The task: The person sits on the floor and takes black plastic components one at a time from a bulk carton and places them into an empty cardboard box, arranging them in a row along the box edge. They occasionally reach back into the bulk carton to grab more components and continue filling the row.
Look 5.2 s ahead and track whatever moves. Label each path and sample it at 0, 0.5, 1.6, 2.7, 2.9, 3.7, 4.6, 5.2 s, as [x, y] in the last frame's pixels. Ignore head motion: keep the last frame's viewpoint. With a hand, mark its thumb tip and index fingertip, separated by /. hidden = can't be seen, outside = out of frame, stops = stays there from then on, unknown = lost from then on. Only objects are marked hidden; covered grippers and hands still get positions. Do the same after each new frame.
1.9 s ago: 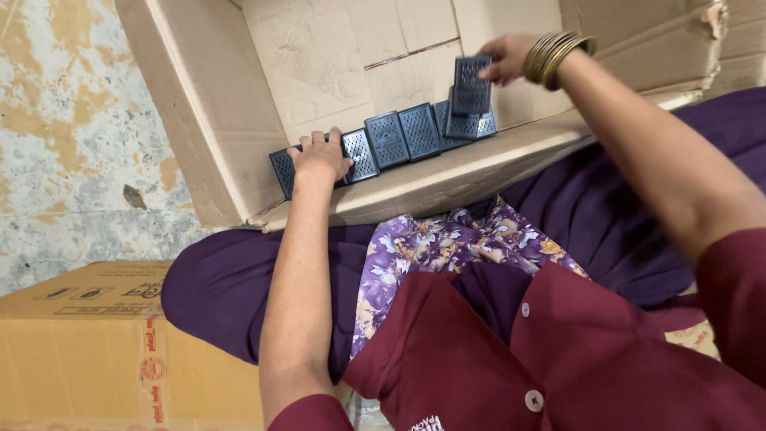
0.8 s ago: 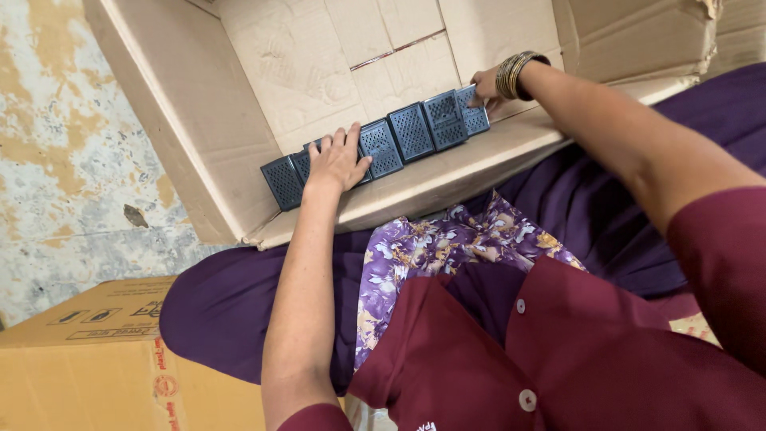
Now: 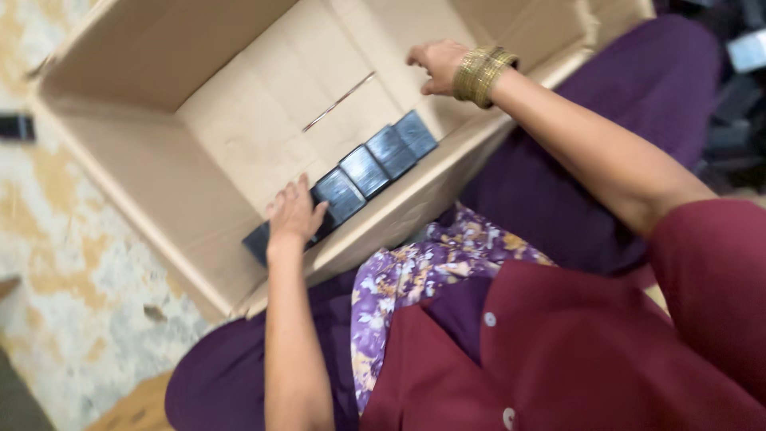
black perforated plastic component stack: hidden hidden [633, 180] [374, 180] [321, 187] [292, 197] [284, 202] [262, 208]
left hand: [326, 205]/[301, 173] [312, 202]/[298, 165] [449, 172]/[457, 134] [348, 183]/[360, 152] [289, 194]/[306, 163] [262, 204]/[276, 172] [248, 202]/[268, 174] [221, 228]/[231, 192]

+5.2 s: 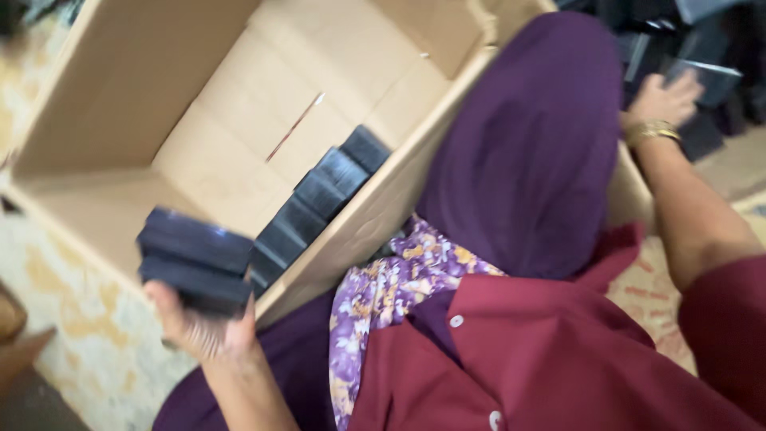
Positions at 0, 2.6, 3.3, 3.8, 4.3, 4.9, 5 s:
black perforated plastic component stack: [197, 261] [204, 254] [202, 254] [203, 248] [235, 230] [223, 235] [240, 226]
black perforated plastic component stack: hidden hidden [641, 105] [553, 86] [403, 53] [403, 116] [403, 116]
left hand: [151, 292]/[167, 251] [168, 268]/[181, 243] [167, 269]/[176, 242] [164, 261]/[178, 237] [216, 217]/[199, 200] [215, 219]/[193, 205] [231, 208]/[208, 194]

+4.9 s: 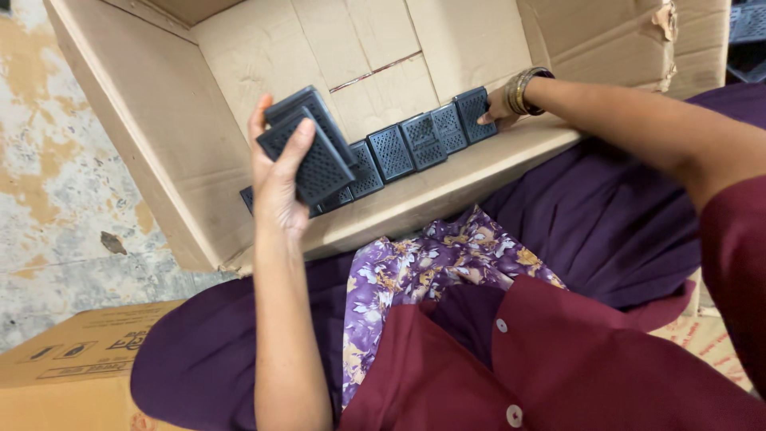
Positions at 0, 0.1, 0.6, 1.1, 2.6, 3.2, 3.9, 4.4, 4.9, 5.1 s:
black perforated plastic component stack: [306, 146] [326, 145] [462, 97] [449, 128] stops
black perforated plastic component stack: hidden hidden hidden hidden hidden hidden [601, 184] [539, 204] [275, 140] [235, 133]
left hand: [307, 125]/[269, 96] [328, 122]/[288, 93] [372, 131]/[325, 99] [334, 187]/[300, 155] [337, 116]/[319, 79] [385, 135]/[385, 128] [402, 127]/[404, 117] [590, 195]/[550, 137] [276, 135]/[302, 113] [238, 128]/[255, 112]
right hand: [474, 127]/[485, 118] [463, 108]/[486, 86] [445, 113]/[447, 98] [443, 134]/[463, 96] [714, 149]/[717, 151] [639, 186]/[651, 191] [603, 193]/[633, 174] [722, 182]/[743, 140] [566, 204]/[583, 201] [577, 204]/[607, 187]

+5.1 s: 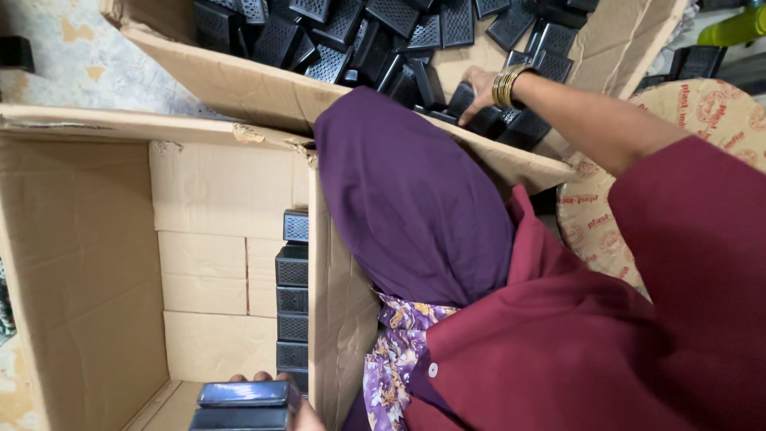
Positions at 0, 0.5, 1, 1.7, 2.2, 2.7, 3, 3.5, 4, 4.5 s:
black perforated plastic component stack: [243, 406] outside [233, 412] [240, 404] [256, 370] [270, 154] [314, 134] [329, 139] [303, 169] [303, 169]
black perforated plastic component stack: [462, 102] [385, 142] [219, 228] [298, 198] stops
left hand: [235, 412]/[234, 387] outside outside/[188, 427] outside/[194, 430] [214, 410]/[208, 391] [264, 329]/[222, 348] [265, 331]/[238, 343] [255, 340]/[232, 348] [252, 368]/[242, 354] [247, 365]/[244, 348]
right hand: [456, 125]/[461, 77] [444, 29]/[411, 59] [247, 196]/[243, 136] [315, 186]/[325, 180] [298, 186]/[249, 160] [283, 189]/[264, 189] [313, 151]/[303, 157] [299, 146]/[290, 151] outside [512, 94]/[521, 36]

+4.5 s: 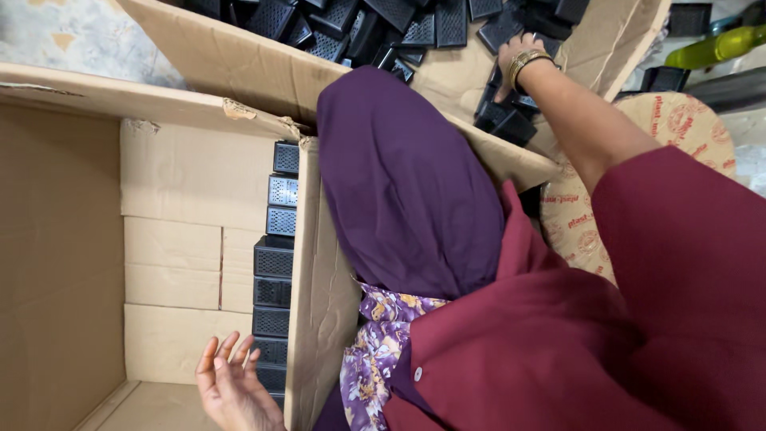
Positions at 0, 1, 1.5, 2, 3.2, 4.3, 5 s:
black perforated plastic component stack: [503, 79] [439, 49] [366, 284] [252, 366] [195, 429] [237, 369] [263, 180]
black perforated plastic component stack: hidden hidden hidden [507, 80] hidden [303, 199] [278, 228]
left hand: [217, 359]/[215, 341] [285, 331]/[259, 289] [327, 282]/[343, 251] [212, 391]/[215, 351] outside/[169, 421] [218, 368]/[211, 358] [262, 323]/[215, 332]
right hand: [494, 103]/[504, 49] [454, 37]/[446, 25] [481, 114]/[461, 90] [526, 95]/[504, 59] unknown

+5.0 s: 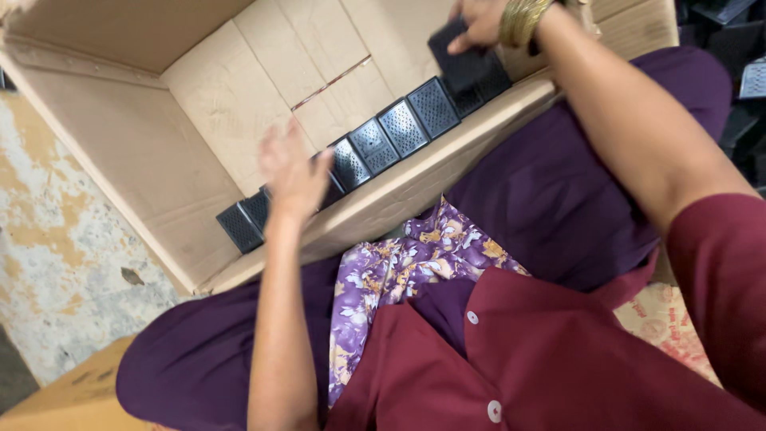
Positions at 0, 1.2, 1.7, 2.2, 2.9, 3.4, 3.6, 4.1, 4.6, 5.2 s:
black perforated plastic component stack: [461, 57] [463, 84] stops
black perforated plastic component stack: hidden hidden [619, 46] [700, 118] [266, 187] [269, 175] [226, 177] [221, 169] [285, 149] [472, 52]
black perforated plastic component stack: hidden hidden hidden hidden [672, 118] [647, 115] [608, 97] [496, 47] [496, 67] [503, 77]
left hand: [329, 154]/[287, 120] [288, 187]/[257, 148] [310, 191]/[286, 153] [500, 207]/[486, 123] [227, 181]/[268, 159] [221, 161]/[252, 134] [174, 161]/[212, 144] [165, 159]/[199, 142] [244, 134]/[249, 119] [354, 138]/[317, 118]

